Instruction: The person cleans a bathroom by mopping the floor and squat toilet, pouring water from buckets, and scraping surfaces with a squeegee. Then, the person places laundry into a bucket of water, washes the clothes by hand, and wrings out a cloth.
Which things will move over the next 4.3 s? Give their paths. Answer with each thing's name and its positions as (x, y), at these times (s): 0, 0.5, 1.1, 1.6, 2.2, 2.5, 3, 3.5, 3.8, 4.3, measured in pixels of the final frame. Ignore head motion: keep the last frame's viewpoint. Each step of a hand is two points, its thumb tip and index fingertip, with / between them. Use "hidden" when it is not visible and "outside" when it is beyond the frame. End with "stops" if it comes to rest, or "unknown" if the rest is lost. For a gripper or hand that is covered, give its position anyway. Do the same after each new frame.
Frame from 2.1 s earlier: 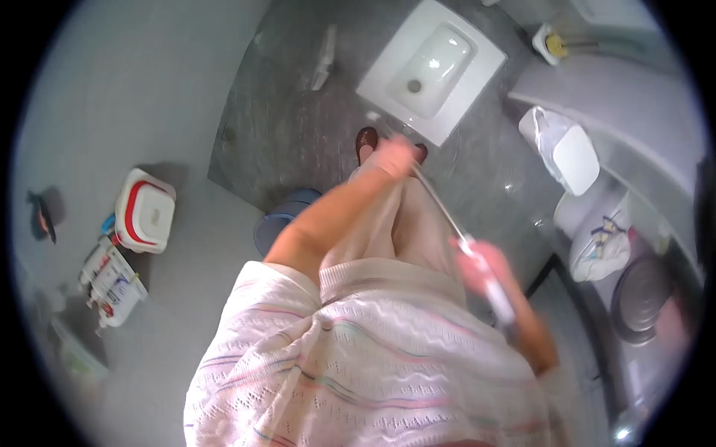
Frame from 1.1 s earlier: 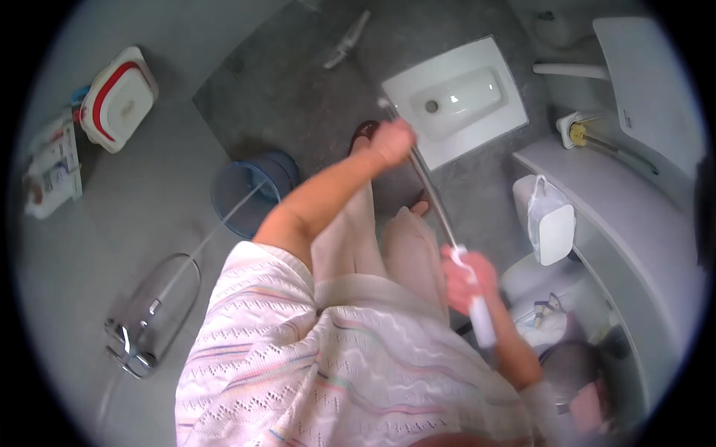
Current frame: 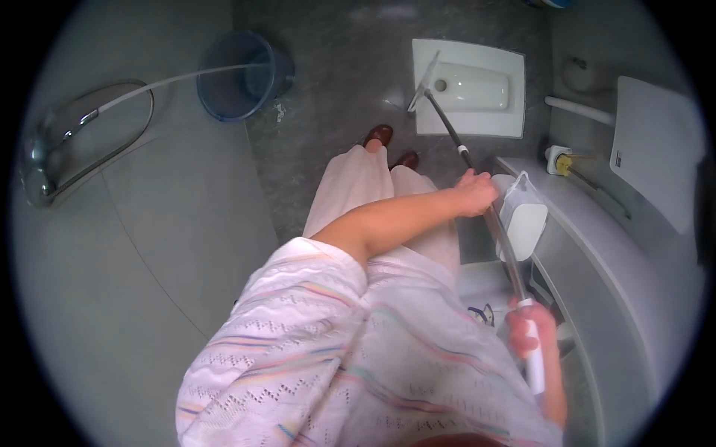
long-handled squeegee with white grip: (481, 190) (487, 219) (480, 259) (548, 230) (442, 142) (487, 194) (450, 233) (454, 312) (452, 337) (477, 211)
left hand: (477, 207)/(482, 203) (474, 208)/(479, 205) (468, 242)/(472, 237) (545, 216)/(548, 213) (420, 122)/(431, 117) (470, 183)/(475, 183) (437, 213)/(444, 211) (442, 321)/(454, 319) (431, 382)/(452, 383) (507, 252)/(515, 239)
right hand: (524, 308)/(513, 301) (528, 291)/(517, 289) (533, 307)/(525, 306) (599, 295)/(599, 282) (496, 209)/(477, 201) (522, 281)/(503, 266) (472, 315)/(459, 302) (454, 354)/(450, 344) (447, 336)/(441, 336) (465, 198)/(460, 197)

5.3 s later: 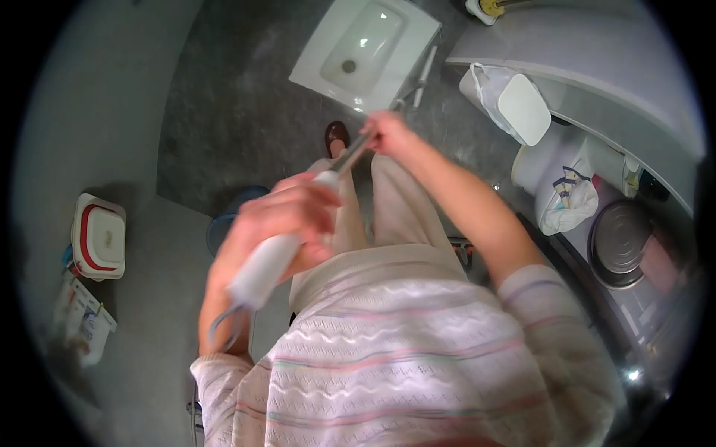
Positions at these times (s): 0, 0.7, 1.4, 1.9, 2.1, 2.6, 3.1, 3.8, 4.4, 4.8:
long-handled squeegee with white grip: (356, 150) (410, 87) (391, 96) (211, 160) (210, 109) (340, 118) (507, 279) (524, 285) (469, 295) (439, 270)
left hand: (340, 262)/(313, 245) (476, 198)/(430, 180) (426, 194)/(396, 195) (265, 252)/(252, 234) (220, 160)/(213, 118) (341, 119)/(348, 111) (493, 265)/(498, 260) (508, 329)/(518, 325) (475, 374)/(474, 369) (451, 317)/(454, 311)
right hand: (364, 118)/(366, 119) (390, 72)/(393, 74) (377, 75)/(378, 75) (210, 125)/(212, 131) (231, 128)/(233, 137) (402, 208)/(390, 198) (520, 313)/(512, 307) (510, 281)/(509, 284) (448, 247)/(448, 249) (430, 240)/(432, 244)

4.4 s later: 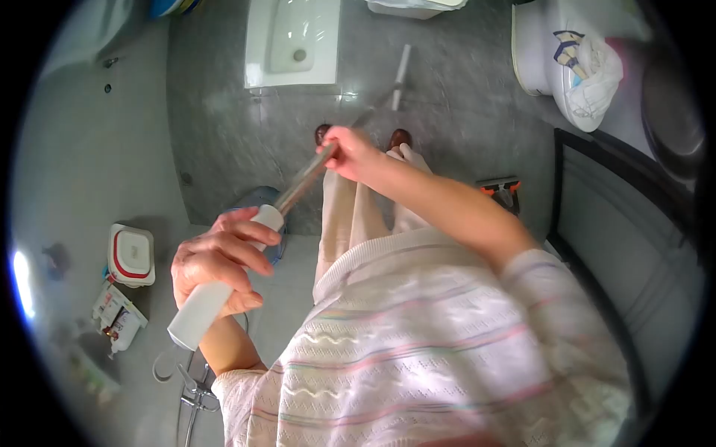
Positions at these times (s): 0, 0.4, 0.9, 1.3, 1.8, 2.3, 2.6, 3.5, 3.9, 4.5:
long-handled squeegee with white grip: (313, 170) (327, 169) (138, 133) (172, 148) (150, 149) (224, 345) (400, 403) (515, 345) (521, 346) (515, 324)
left hand: (271, 303)/(254, 285) (265, 203)/(260, 190) (85, 212)/(78, 206) (115, 223)/(108, 221) (84, 235)/(93, 240) outside/(247, 443) outside (518, 382)/(516, 382) (518, 375)/(518, 372) (518, 373)/(514, 372)
right hand: (329, 136)/(331, 139) (359, 154)/(364, 158) (184, 102)/(187, 100) (223, 114)/(226, 112) (203, 99)/(211, 101) (308, 70)/(316, 69) (359, 82)/(361, 81) (334, 78)/(336, 72) (393, 113)/(399, 107) (442, 127)/(440, 121)

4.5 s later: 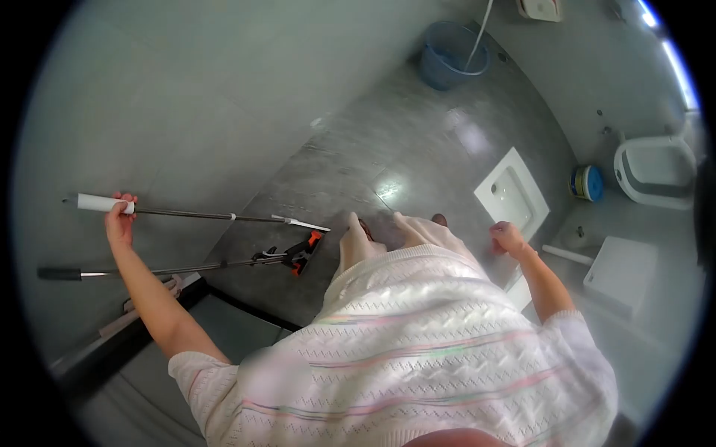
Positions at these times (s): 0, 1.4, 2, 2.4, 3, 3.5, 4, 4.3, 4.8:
long-handled squeegee with white grip: (196, 215) hidden hidden hidden hidden hidden (348, 404) (348, 404) hidden
bundle of white and yellow laundry: (408, 380) (408, 380) (408, 380) (403, 386) (390, 350) (397, 313) (390, 314) (383, 314) (380, 259)
light blue cloth: hidden hidden (408, 367) (398, 374) (380, 385) (427, 371) (422, 377) (418, 381) (418, 335)
left hand: (120, 199)/(118, 191) (376, 201)/(373, 188) (413, 318)/(420, 307) (403, 398)/(423, 397) (427, 369)/(419, 366) (444, 342)/(441, 345) (438, 349)/(440, 352) (420, 350)/(427, 352) (400, 325)/(396, 321)
right hand: (493, 232)/(490, 232) (430, 367)/(429, 366) (384, 399)/(372, 398) (387, 405)/(379, 393) (421, 391)/(418, 382) (453, 367)/(451, 356) (450, 367)/(448, 363) (451, 365)/(446, 365) (415, 377)/(411, 365)

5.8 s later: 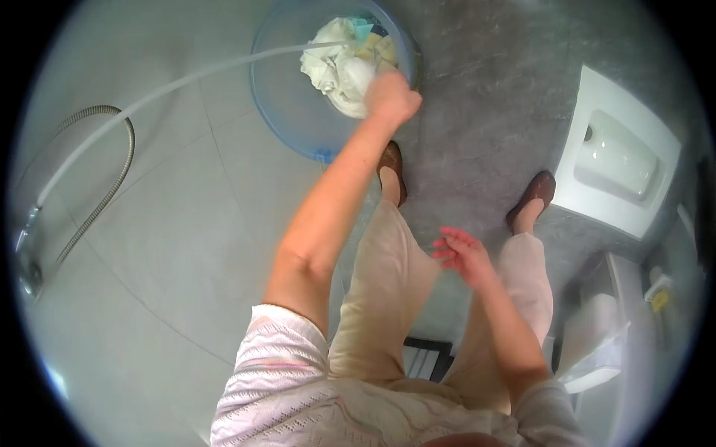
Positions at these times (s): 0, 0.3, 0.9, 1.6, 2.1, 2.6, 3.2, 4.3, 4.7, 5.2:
bundle of white and yellow laundry: (347, 65) (363, 73) (365, 85) (355, 75) (351, 64) stops
light blue cloth: (360, 29) (360, 29) (360, 29) (386, 59) (384, 51) (295, 52) (239, 99) (308, 118) (314, 99) (324, 91)
left hand: (413, 97)/(401, 92) (405, 72)/(398, 56) (401, 105)/(396, 92) (383, 66)/(380, 61) (395, 80)/(392, 56) (332, 67)/(341, 73) (305, 107)/(306, 104) (327, 105)/(352, 96) (321, 93)/(322, 91) (345, 93)/(339, 88)
right hand: (451, 237)/(443, 231) (435, 223)/(428, 216) (432, 199)/(426, 193) (432, 201)/(424, 196) (442, 197)/(433, 190) (432, 177)/(431, 170) (360, 55)/(368, 51) (343, 111)/(340, 96) (383, 66)/(392, 56) (370, 57)/(370, 45)

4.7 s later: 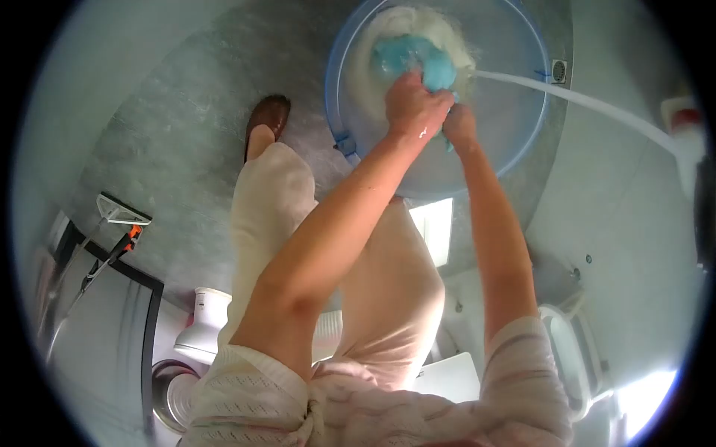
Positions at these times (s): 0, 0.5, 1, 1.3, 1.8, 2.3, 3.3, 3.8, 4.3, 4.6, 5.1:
light blue cloth: (416, 65) (421, 68) (425, 106) (429, 91) (408, 78) (430, 99) (580, 220) (582, 259) (522, 175) (562, 243) (607, 319)
left hand: (441, 93)/(433, 80) (438, 119)/(425, 84) (414, 57)/(413, 61) (418, 66)/(420, 65) (405, 55)/(388, 62) (426, 86)/(428, 78) (609, 276)/(624, 245) (628, 295)/(641, 276) (535, 220)/(562, 173) (595, 347)/(613, 332) unknown
right hand: (440, 110)/(447, 111) (443, 86)/(451, 78) (429, 132)/(432, 105) (434, 66)/(441, 66) (420, 89)/(426, 86) (450, 109)/(448, 101) (594, 269)/(599, 252) (623, 300)/(610, 278) (556, 251)/(550, 230) (587, 335)/(612, 279) (503, 197)/(509, 176)

